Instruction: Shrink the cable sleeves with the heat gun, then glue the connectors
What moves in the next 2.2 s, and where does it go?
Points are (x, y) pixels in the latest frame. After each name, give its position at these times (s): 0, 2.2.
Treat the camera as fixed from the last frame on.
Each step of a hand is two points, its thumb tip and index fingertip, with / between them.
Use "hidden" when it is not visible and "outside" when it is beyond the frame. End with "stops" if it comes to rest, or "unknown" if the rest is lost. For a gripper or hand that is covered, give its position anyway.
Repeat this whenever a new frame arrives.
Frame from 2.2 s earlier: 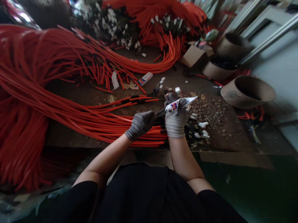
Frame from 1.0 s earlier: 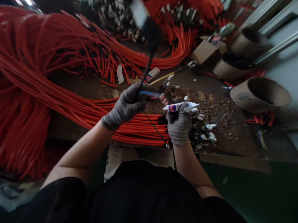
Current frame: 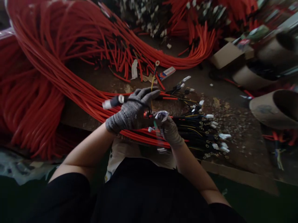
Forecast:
white glue tube: (161, 116) (227, 116)
orange sleeved cable with connectors: (148, 114) (170, 111)
left hand: (158, 116)/(159, 94) (159, 113)/(158, 109)
right hand: (165, 114)/(159, 117) (225, 110)/(211, 104)

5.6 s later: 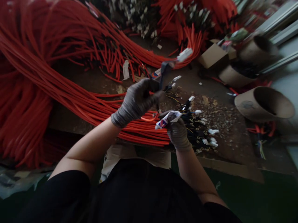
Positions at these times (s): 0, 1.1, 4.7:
white glue tube: (168, 120) (174, 132) (187, 111)
orange sleeved cable with connectors: (154, 116) (154, 129) hidden
left hand: (165, 95)/(158, 89) (179, 174)/(177, 164) (173, 105)/(163, 101)
right hand: (169, 114)/(164, 116) (174, 129)/(166, 132) (183, 109)/(180, 103)

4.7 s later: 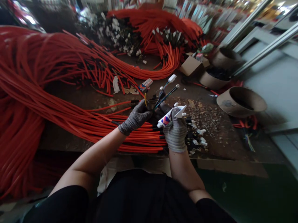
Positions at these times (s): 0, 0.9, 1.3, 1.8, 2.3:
white glue tube: (171, 116) (158, 120) (150, 122) (144, 124) (152, 114)
orange sleeved cable with connectors: (151, 111) (144, 95) (130, 122) (127, 123) (123, 127)
left hand: (156, 112)/(149, 109) (152, 105)/(146, 98) (107, 109)/(133, 106) (130, 126)/(134, 109) (126, 94)/(128, 103)

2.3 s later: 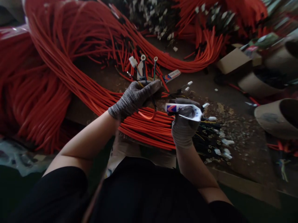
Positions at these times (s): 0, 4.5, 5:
white glue tube: (183, 111) (198, 114) (169, 114)
orange sleeved cable with connectors: hidden (163, 95) (153, 112)
left hand: (164, 81)/(159, 93) (176, 103)/(175, 93) unknown
right hand: (178, 106)/(172, 105) (198, 110)/(186, 110) (171, 108)/(164, 109)

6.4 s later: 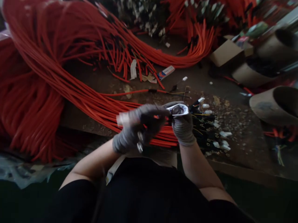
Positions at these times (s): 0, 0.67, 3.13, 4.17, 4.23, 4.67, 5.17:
white glue tube: (177, 111) (170, 123) hidden (183, 109) (179, 112) (166, 117) (148, 118)
orange sleeved cable with connectors: (142, 91) (142, 91) (177, 111) (159, 115) (156, 113) (148, 120) (148, 107)
left hand: (164, 116)/(165, 113) (176, 163)/(180, 156) (178, 117)/(178, 115) (149, 105)/(159, 101) (142, 107)/(158, 100) (139, 106)/(158, 96) (162, 101)/(155, 92)
right hand: (172, 108)/(166, 109) (170, 122)/(164, 123) unknown

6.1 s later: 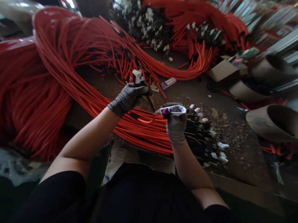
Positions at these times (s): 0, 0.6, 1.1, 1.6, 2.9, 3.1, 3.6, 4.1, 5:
white glue tube: (172, 111) (175, 132) (177, 130) (233, 127) (225, 92) (221, 91) (220, 86) (201, 115) (174, 115)
small white tube cap: (210, 96) (210, 96) (210, 96) (210, 96) hidden hidden hidden (163, 111) (151, 113)
orange sleeved cable with connectors: (147, 121) (156, 129) (158, 123) (162, 113) hidden hidden hidden hidden hidden
left hand: (152, 88)/(149, 91) (189, 175)/(189, 171) (180, 158)/(188, 152) (141, 112)/(141, 110) (159, 112)/(155, 115) (156, 112)/(154, 116) (176, 102)/(169, 101) (172, 116)/(168, 114) (161, 114)/(156, 118)
right hand: (169, 110)/(166, 109) (178, 129)/(169, 131) (180, 131)/(172, 129) (234, 119)/(218, 104) (224, 89)/(217, 91) (223, 86)/(215, 88) (219, 74)/(209, 86) (199, 109)/(192, 112) (173, 114)/(174, 110)

